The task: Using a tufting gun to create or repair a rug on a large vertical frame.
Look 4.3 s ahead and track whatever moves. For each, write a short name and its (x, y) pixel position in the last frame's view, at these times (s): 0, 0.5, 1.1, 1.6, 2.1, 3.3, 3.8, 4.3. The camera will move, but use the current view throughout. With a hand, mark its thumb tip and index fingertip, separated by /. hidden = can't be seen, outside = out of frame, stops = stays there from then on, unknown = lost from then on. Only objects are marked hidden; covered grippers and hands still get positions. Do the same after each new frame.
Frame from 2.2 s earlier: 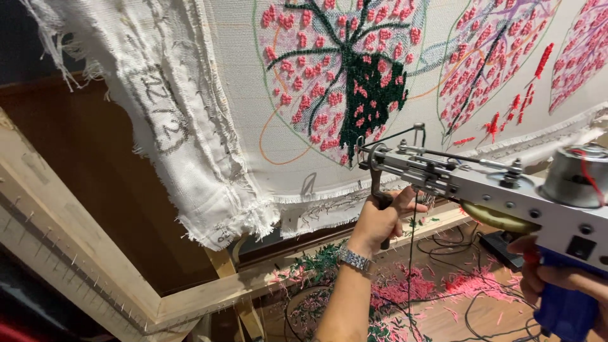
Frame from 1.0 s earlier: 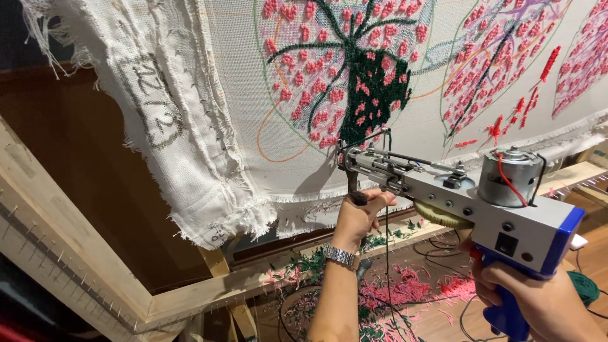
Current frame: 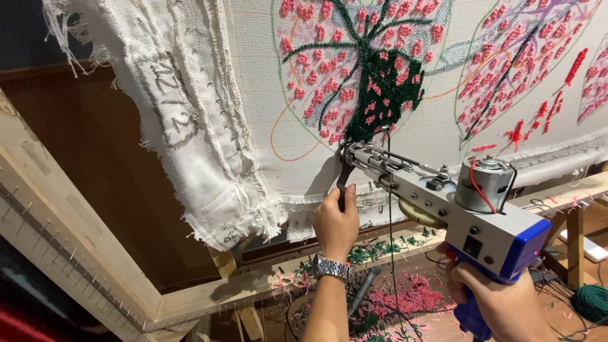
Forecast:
silver and blue tufting gun: (450, 213) (449, 208) (498, 222) (526, 224) (539, 220) (521, 204) (503, 201) (468, 202)
left hand: (352, 184)/(348, 205) (348, 181)/(346, 201) (395, 206)/(398, 198) (422, 208)/(424, 207) (426, 213)/(430, 212) (414, 210)/(417, 216) (409, 207)/(409, 212) (389, 190)/(387, 196)
right hand: (452, 269)/(448, 253) (453, 269)/(452, 253) (517, 298)/(501, 263) (541, 300)/(519, 261) (561, 288)/(519, 256) (541, 274)/(518, 254) (521, 270)/(494, 241) (474, 264)/(467, 248)

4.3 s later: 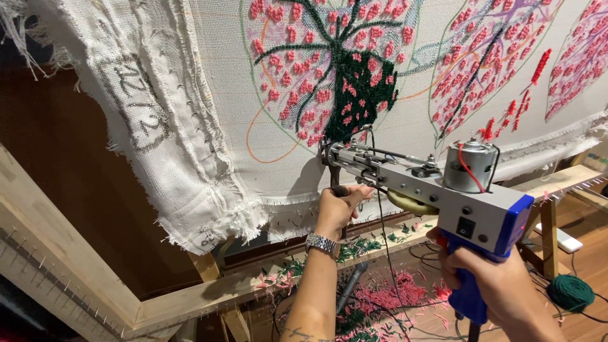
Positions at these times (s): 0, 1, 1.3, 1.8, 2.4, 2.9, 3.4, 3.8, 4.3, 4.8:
silver and blue tufting gun: (443, 198) (445, 197) (489, 201) (490, 207) (472, 200) (449, 194) (431, 197) (431, 195) (469, 199) (482, 206)
left hand: (369, 189)/(368, 195) (367, 184)/(368, 186) (390, 196)/(394, 198) (398, 207)/(406, 208) (392, 210)/(394, 208) (383, 205)/(382, 205) (370, 189)/(370, 193) (367, 185)/(368, 186) (388, 193)/(392, 190) (399, 200)/(398, 203)
right hand: (449, 258)/(443, 242) (453, 259)/(450, 244) (505, 273)/(484, 248) (514, 283)/(484, 250) (493, 270)/(473, 246) (465, 258)/(453, 237) (438, 255)/(437, 249) (436, 249)/(431, 243) (483, 266)/(470, 247) (503, 279)/(479, 248)

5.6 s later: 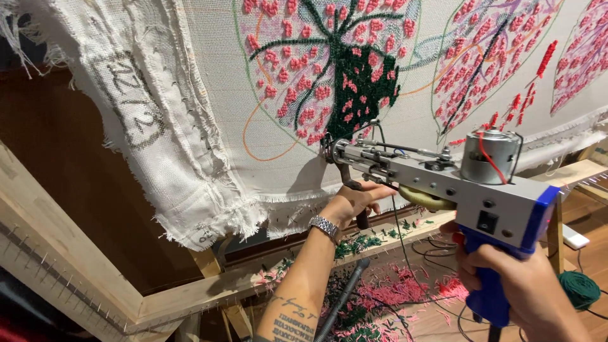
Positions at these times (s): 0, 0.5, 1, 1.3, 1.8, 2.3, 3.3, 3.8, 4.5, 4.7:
silver and blue tufting gun: (458, 192) (435, 197) (438, 192) (461, 199) (491, 203) (477, 198) (437, 189) (448, 187) (500, 199) (509, 198)
left hand: (393, 192)/(393, 194) (375, 181)/(378, 186) (371, 175)/(376, 179) (384, 186)/(387, 186) (404, 195)/(406, 199) (402, 198)/(406, 199) (371, 175)/(376, 179) (373, 171)/(377, 176) (407, 183)/(404, 185) (407, 179)/(398, 182)
right hand: (471, 254)/(461, 234) (438, 254)/(435, 241) (440, 249)/(436, 237) (474, 266)/(463, 240) (510, 283)/(487, 245) (495, 273)/(478, 239) (442, 247)/(438, 237) (452, 248)/(448, 231) (516, 276)/(496, 238) (523, 274)/(500, 238)

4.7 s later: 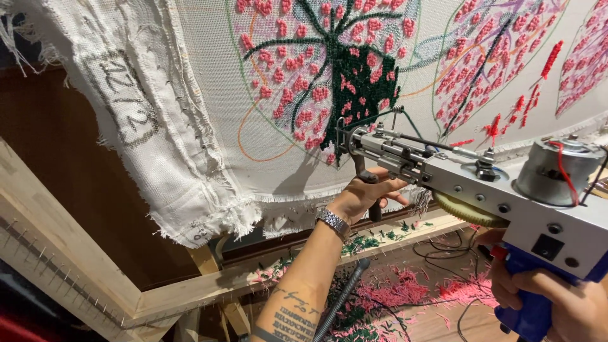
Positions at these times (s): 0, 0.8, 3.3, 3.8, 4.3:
silver and blue tufting gun: (505, 204) (502, 199) hidden hidden (557, 202)
left hand: (401, 183)/(393, 186) (321, 138)/(318, 131) (311, 150)/(311, 143) (306, 152)/(306, 149) (414, 204)/(405, 198)

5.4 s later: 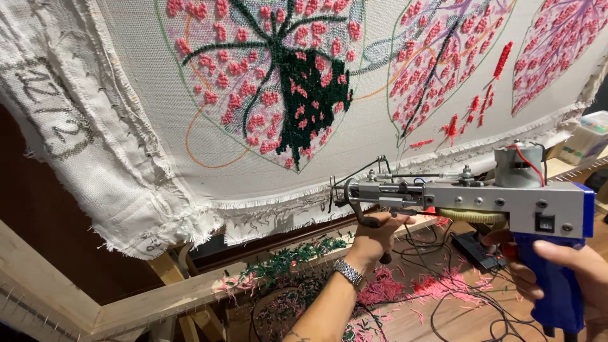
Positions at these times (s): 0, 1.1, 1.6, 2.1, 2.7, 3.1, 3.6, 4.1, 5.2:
silver and blue tufting gun: (499, 199) (442, 148) (453, 165) (436, 159) (423, 139) (430, 149) (433, 156) (445, 166) (465, 181)
left hand: (403, 217)/(405, 228) (336, 190)/(346, 190) (337, 195)/(345, 189) (328, 191)/(338, 187) (316, 187)/(327, 177) (328, 192)/(333, 189) (337, 198)/(342, 198) (347, 202)/(347, 204) (335, 186)/(340, 198)
right hand: (542, 244)/(496, 242) (607, 229)/(595, 223) outside (485, 5)/(472, 3) (494, 152)/(443, 164) (443, 187)/(433, 200) (445, 192)/(441, 208) (462, 203)/(444, 215) (478, 241)/(461, 227)

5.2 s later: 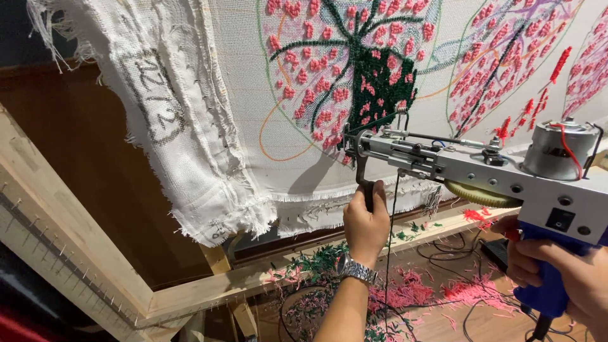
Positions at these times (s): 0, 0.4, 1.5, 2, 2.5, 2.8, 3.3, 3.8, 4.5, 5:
silver and blue tufting gun: (515, 184) (507, 184) (516, 181) (514, 174) (499, 168) (520, 176) (498, 169) (458, 167) (458, 163) (500, 165)
left hand: (380, 184)/(381, 197) (375, 185)/(379, 197) (379, 180)/(381, 192) (379, 172)/(379, 188) (374, 170)/(374, 187) (381, 175)/(381, 191) (373, 172)/(376, 187) (356, 160)/(355, 178) (355, 153)/(357, 175) (390, 164)/(395, 157)
right hand: (523, 245)/(503, 230) (515, 246)/(498, 230) (523, 244)/(500, 231) (518, 239)/(500, 225) (505, 235)/(489, 220) (525, 243)/(502, 227) (506, 236)/(489, 220) (454, 222)/(444, 211) (458, 219)/(446, 210) (506, 234)/(498, 225)

